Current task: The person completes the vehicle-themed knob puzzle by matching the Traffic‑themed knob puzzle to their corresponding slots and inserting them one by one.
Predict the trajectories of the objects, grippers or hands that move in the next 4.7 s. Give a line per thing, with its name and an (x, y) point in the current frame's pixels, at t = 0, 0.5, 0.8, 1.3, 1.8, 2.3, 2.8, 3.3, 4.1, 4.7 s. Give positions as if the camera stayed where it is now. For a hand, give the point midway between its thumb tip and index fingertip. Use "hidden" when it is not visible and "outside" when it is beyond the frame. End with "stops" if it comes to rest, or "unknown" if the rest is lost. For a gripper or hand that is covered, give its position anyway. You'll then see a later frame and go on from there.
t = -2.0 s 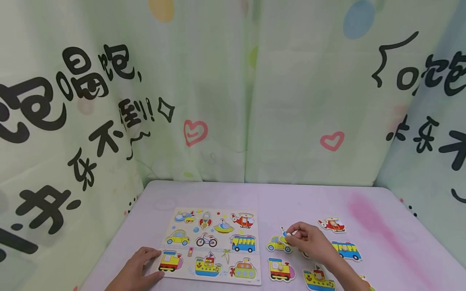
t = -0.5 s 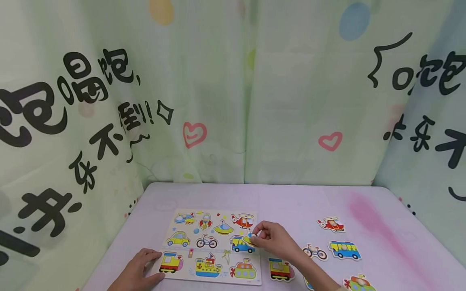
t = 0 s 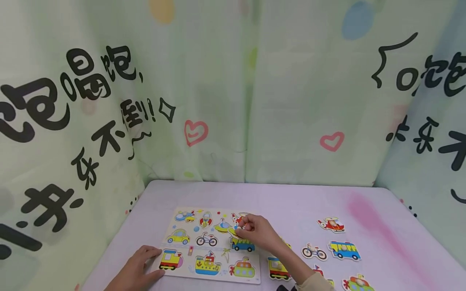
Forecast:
yellow and blue UFO puzzle piece: (237, 230) (225, 229) stops
right hand: (244, 228) (235, 227) (231, 227) (230, 225) (229, 224) (229, 223) (234, 219) (245, 219) (268, 222) (281, 225)

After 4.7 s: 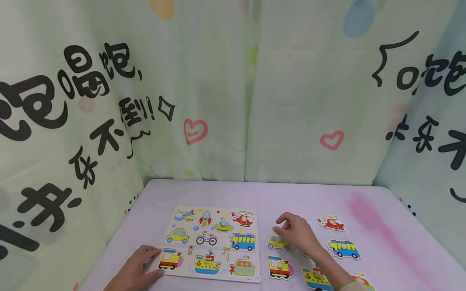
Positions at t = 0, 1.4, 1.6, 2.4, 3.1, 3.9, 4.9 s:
red helicopter puzzle piece: (331, 224) (331, 224) (331, 224) (332, 223) (332, 224) (333, 224) (304, 227)
right hand: (281, 225) (319, 223) (327, 222) (338, 222) (336, 223) (337, 222) (308, 226)

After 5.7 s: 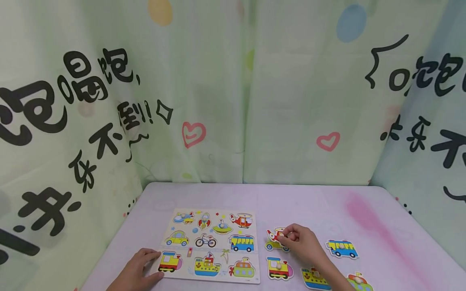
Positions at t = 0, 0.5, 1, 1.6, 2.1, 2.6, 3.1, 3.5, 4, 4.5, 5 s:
red helicopter puzzle piece: (280, 236) (271, 234) (262, 231) (247, 226) (244, 223) (242, 220) stops
right hand: (285, 234) (276, 233) (266, 230) (255, 225) (251, 222) (249, 219) (247, 219) (247, 218) (249, 224) (259, 231) (269, 235)

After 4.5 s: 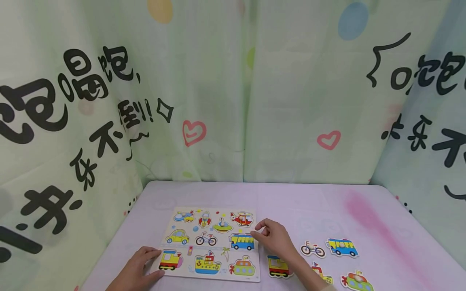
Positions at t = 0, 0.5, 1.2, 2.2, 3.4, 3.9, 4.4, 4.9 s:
yellow car puzzle piece: (274, 244) (274, 244) (274, 244) (276, 242) (258, 242) (238, 253) (226, 260) (211, 255)
right hand: (259, 230) (269, 234) (278, 237) (281, 237) (263, 237) (244, 247) (231, 254) (219, 251)

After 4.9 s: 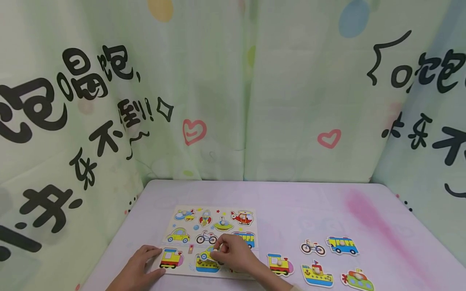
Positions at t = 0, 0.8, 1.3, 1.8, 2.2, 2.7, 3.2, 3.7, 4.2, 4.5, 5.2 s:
yellow car puzzle piece: (212, 254) (191, 245) (181, 239) (178, 238) stops
right hand: (219, 249) (199, 241) (191, 236) (186, 233) (185, 231) (185, 232) (185, 233) (185, 236) (188, 240) (195, 244) (211, 249)

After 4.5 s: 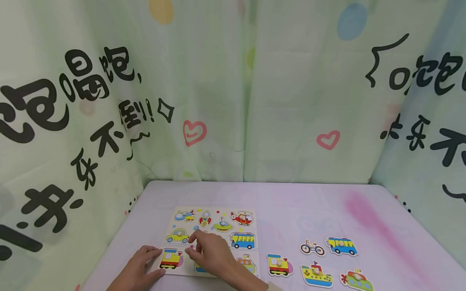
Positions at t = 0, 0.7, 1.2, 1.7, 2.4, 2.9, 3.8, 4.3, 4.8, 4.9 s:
right hand: (195, 244) (211, 249) (229, 254) (239, 260) (253, 262) (272, 261) (298, 259) (304, 256) (309, 250) (310, 249)

